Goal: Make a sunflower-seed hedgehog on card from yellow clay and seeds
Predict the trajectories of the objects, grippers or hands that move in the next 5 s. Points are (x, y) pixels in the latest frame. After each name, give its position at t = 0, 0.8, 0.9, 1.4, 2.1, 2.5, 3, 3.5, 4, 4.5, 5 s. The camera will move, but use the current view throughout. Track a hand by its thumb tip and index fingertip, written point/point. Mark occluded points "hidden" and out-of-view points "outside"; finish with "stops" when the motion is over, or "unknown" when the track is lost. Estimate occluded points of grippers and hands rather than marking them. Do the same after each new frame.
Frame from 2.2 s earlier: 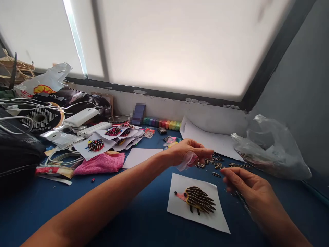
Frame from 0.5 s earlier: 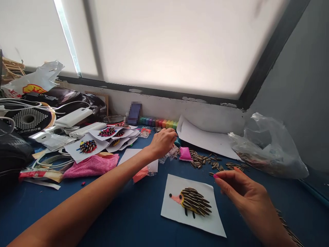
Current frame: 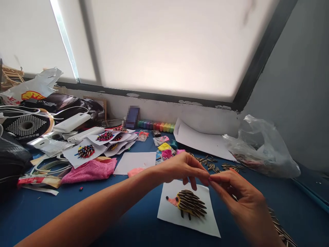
small magenta clay ball: hidden hidden hidden hidden (206, 182) (204, 183) (200, 184) (197, 186) (198, 182) hidden hidden
left hand: (215, 178)/(211, 184) (218, 186)/(207, 190) (216, 187)/(207, 188) (199, 156)/(194, 165) (195, 154)/(190, 165) (192, 162)/(187, 167) (187, 165)/(187, 169) (188, 164)/(184, 171) (184, 176)/(189, 178) (183, 185)/(187, 187) (181, 185)/(188, 189)
right hand: (209, 180)/(206, 179) (209, 186)/(210, 194) (212, 184)/(214, 192) (209, 183)/(206, 190) (207, 177)/(206, 186) (203, 182)/(204, 189) (202, 183)/(202, 186) (198, 188)/(197, 192) (199, 182)/(198, 189) (193, 182)/(193, 192) (191, 185)/(189, 196)

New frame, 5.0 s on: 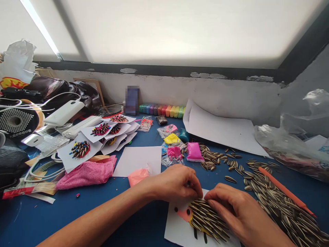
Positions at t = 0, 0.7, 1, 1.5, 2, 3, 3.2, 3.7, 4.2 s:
small magenta clay ball: hidden hidden hidden (216, 207) (212, 208) (203, 206) stops
left hand: (194, 195)/(203, 202) (197, 195)/(204, 201) (197, 184)/(206, 187) (201, 182)/(203, 184) (202, 181)/(202, 186) (203, 183)/(204, 182) (220, 193)/(213, 192) (248, 216)/(257, 244) (200, 176)/(205, 183)
right hand: (208, 197)/(204, 208) (212, 196)/(208, 201) (217, 203)/(213, 206) (217, 210)/(217, 212) (213, 212)/(212, 211) (219, 207)/(212, 197) (227, 203)/(226, 196) (225, 209)/(229, 192) (229, 216)/(227, 219)

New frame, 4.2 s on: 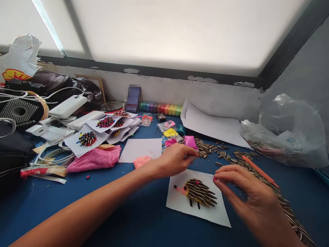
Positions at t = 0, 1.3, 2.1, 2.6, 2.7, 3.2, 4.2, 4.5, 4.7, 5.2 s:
small magenta clay ball: (215, 180) (209, 190) (209, 188) (212, 193) (212, 193) (211, 191) (206, 186) stops
left hand: (196, 158)/(200, 165) (186, 161)/(193, 163) (187, 161)/(193, 163) (187, 160)/(193, 163) (187, 160)/(193, 163) (187, 160)/(193, 163) (187, 161)/(193, 163) (187, 161)/(193, 163) (187, 161)/(193, 163) (193, 163)/(202, 164)
right hand: (217, 180)/(215, 183) (210, 186)/(212, 196) (209, 188)/(208, 193) (217, 189)/(215, 194) (214, 190)/(213, 193) (213, 189)/(212, 196) (210, 188)/(206, 193) (213, 189)/(207, 194) stops

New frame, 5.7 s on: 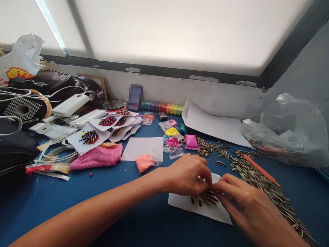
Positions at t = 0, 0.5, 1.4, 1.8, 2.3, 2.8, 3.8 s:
left hand: (204, 184)/(211, 189) (201, 180)/(207, 187) (228, 157)/(233, 174) (233, 167)/(243, 195) (232, 171)/(243, 189) (210, 179)/(214, 182) (209, 185)/(208, 188)
right hand: (215, 190)/(209, 195) (217, 188)/(213, 195) (220, 179)/(222, 183) (219, 180)/(222, 161) (220, 181)/(222, 160) (226, 175)/(223, 168) (218, 180)/(216, 182)

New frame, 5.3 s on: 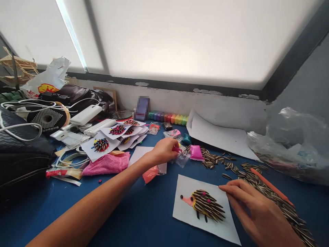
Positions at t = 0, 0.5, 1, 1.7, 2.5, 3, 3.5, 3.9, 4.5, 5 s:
small clear bag of magenta clay: (180, 154) (216, 177) (218, 184) (226, 187) (224, 184) (227, 192) (225, 191) (227, 193) (222, 189) (201, 161)
left hand: (183, 151)/(181, 146) (214, 172)/(209, 178) (216, 178)/(215, 186) (219, 186)/(222, 186) (219, 180)/(225, 177) (226, 183)/(225, 189) (225, 192)/(224, 180) (231, 190)/(224, 180) (248, 199)/(228, 186) (203, 154)/(202, 151)
right hand: (225, 195)/(218, 191) (232, 183)/(225, 187) (234, 185)/(228, 189) (232, 187)/(226, 195) (232, 188)/(228, 182) (227, 191)/(221, 187) (227, 194)/(221, 180) (222, 196)/(215, 182) (230, 196)/(224, 192) (250, 187)/(238, 181)

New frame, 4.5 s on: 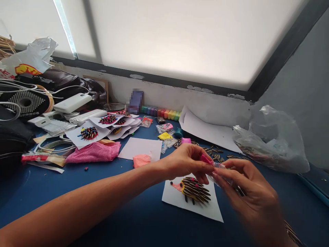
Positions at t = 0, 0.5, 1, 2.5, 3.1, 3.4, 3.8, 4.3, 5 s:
small clear bag of magenta clay: (210, 163) (192, 145) (196, 149) (208, 165) (209, 166) (210, 166) (209, 165) (211, 164) (200, 151)
pinch of magenta clay: hidden (229, 164) (217, 164) hidden hidden hidden hidden hidden hidden
left hand: (232, 173)/(215, 167) (193, 141)/(193, 140) (193, 145)/(193, 145) (211, 173)/(211, 162) (212, 171)/(211, 167) (214, 173)/(208, 167) (215, 172)/(210, 165) (226, 176)/(210, 167) (206, 153)/(203, 146)
right hand: (216, 175)/(211, 173) (233, 164)/(224, 162) (221, 166)/(218, 166) (214, 173)/(210, 167) (210, 174)/(206, 168) (212, 174)/(208, 174) (213, 175)/(207, 170) (215, 175)/(211, 176) (231, 166)/(229, 168)

